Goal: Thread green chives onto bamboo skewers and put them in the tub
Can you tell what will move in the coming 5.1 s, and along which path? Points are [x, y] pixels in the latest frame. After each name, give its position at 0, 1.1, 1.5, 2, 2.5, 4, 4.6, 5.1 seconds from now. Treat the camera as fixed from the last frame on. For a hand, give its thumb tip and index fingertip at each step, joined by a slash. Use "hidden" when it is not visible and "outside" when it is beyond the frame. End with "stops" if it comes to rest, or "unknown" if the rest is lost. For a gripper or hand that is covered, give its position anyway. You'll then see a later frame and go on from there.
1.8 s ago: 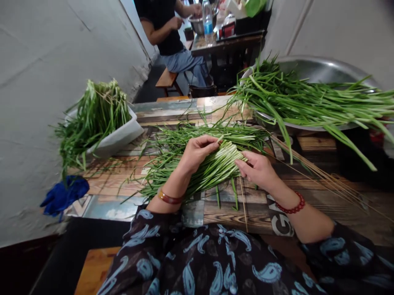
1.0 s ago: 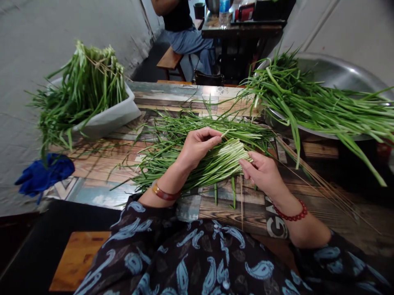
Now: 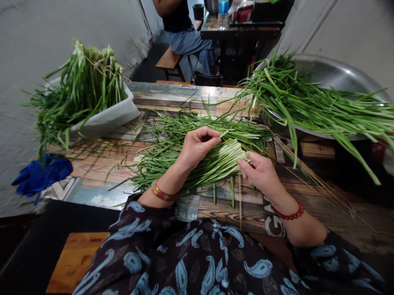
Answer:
bamboo skewer of green chives: [217, 164] [210, 165] [208, 163] [175, 176] [129, 199] [147, 192] [143, 201] [144, 196]
left hand: [223, 140]/[221, 140] [226, 144]/[218, 155] [221, 134]/[201, 149] [180, 157]/[182, 159] [82, 190]/[152, 158] unknown
right hand: [237, 160]/[242, 170] [230, 160]/[231, 165] [236, 156]/[233, 165] [224, 159]/[222, 168] [196, 158]/[195, 161] [189, 174]/[193, 173] [190, 177]/[193, 175] [187, 175]/[192, 174]

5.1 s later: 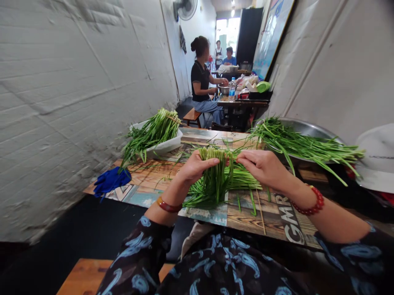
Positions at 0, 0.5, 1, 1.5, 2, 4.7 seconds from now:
bamboo skewer of green chives: [214, 173] [214, 175] [216, 171] [216, 171] [217, 172] [152, 130]
left hand: [220, 163]/[224, 158] [221, 162]/[222, 159] [211, 155]/[209, 164] [208, 151]/[214, 155] [210, 152]/[217, 152] [149, 142]/[139, 132]
right hand: [238, 162]/[237, 166] [235, 163]/[236, 169] [239, 161]/[238, 166] [239, 161]/[238, 166] [238, 161]/[237, 167] [165, 129]/[164, 123]

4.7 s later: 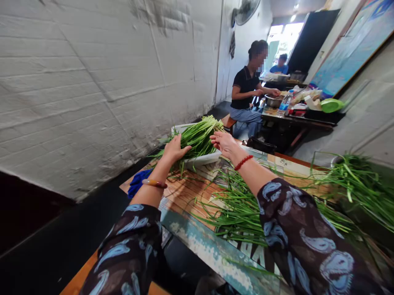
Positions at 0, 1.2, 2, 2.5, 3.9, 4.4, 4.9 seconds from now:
bamboo skewer of green chives: [198, 137] [202, 128] stops
bamboo skewer of green chives: [350, 281] [350, 281] [332, 252] [349, 269] [349, 281] [330, 265] [336, 266]
left hand: [190, 147]/[182, 134] [213, 155]/[206, 136] [306, 232]/[310, 219] [319, 227]/[333, 220] [361, 270]/[358, 267] [320, 223]/[320, 226] [323, 226]/[323, 229]
right hand: [213, 139]/[213, 132] [367, 222]/[353, 216] [347, 288]/[347, 294] outside [357, 275]/[345, 264] [356, 272]/[353, 277] [355, 270]/[353, 279]

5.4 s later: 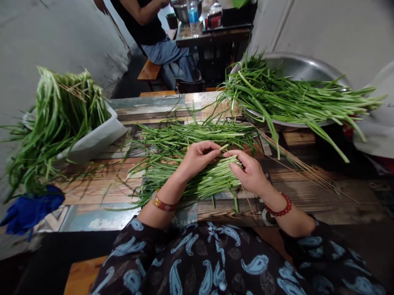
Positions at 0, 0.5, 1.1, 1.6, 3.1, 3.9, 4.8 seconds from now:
bamboo skewer of green chives: [208, 180] [210, 176] [210, 179] [211, 178] [212, 179] [205, 188] [209, 181]
right hand: [231, 163]/[224, 157] [230, 163]/[222, 155] [229, 165]/[220, 155] [229, 165]/[220, 155] [230, 163]/[231, 154] [227, 177]/[224, 176] [228, 165]/[225, 158]

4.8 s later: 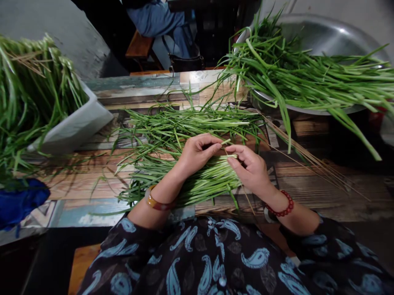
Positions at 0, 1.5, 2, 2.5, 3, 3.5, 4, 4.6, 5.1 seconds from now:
bamboo skewer of green chives: [206, 178] [207, 179] [207, 179] [208, 178] [208, 178] [203, 186] [202, 184] [205, 179] [206, 179]
left hand: [223, 146]/[225, 147] [222, 147]/[223, 151] [222, 147]/[223, 151] [223, 148]/[223, 152] [224, 153]/[227, 155] [217, 158]/[217, 160] [217, 147]/[215, 151] [222, 148]/[222, 150] [223, 149]/[223, 152]
right hand: [229, 160]/[226, 152] [230, 159]/[223, 151] [230, 159]/[223, 150] [229, 158]/[233, 143] [231, 156]/[231, 151] [226, 168]/[225, 165] [227, 165]/[225, 163] [229, 161]/[224, 151] [230, 160]/[223, 150]

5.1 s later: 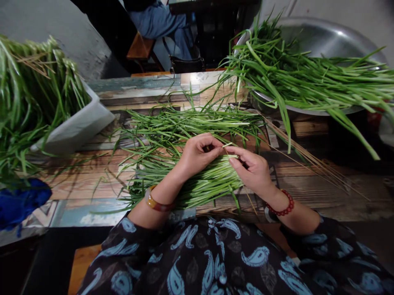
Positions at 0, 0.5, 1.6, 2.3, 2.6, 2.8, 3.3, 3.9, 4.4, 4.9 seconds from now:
bamboo skewer of green chives: [207, 179] [207, 179] [208, 183] [201, 156] [199, 153] [197, 158] [199, 158] [199, 162] [187, 169] [174, 175]
left hand: [224, 148]/[224, 151] [224, 148]/[224, 152] [230, 157]/[221, 167] [206, 134]/[201, 136] [207, 140]/[203, 135] [208, 147]/[207, 139] [215, 150]/[213, 148] [210, 138]/[199, 149] [186, 149]/[188, 157] [160, 150]/[187, 148]
right hand: [231, 159]/[223, 150] [230, 160]/[225, 152] [232, 158]/[229, 155] [235, 153]/[231, 141] [237, 153]/[230, 153] [236, 155]/[230, 156] [236, 155]/[231, 158] [236, 154]/[228, 156] [233, 162]/[227, 161] [225, 164]/[220, 167]

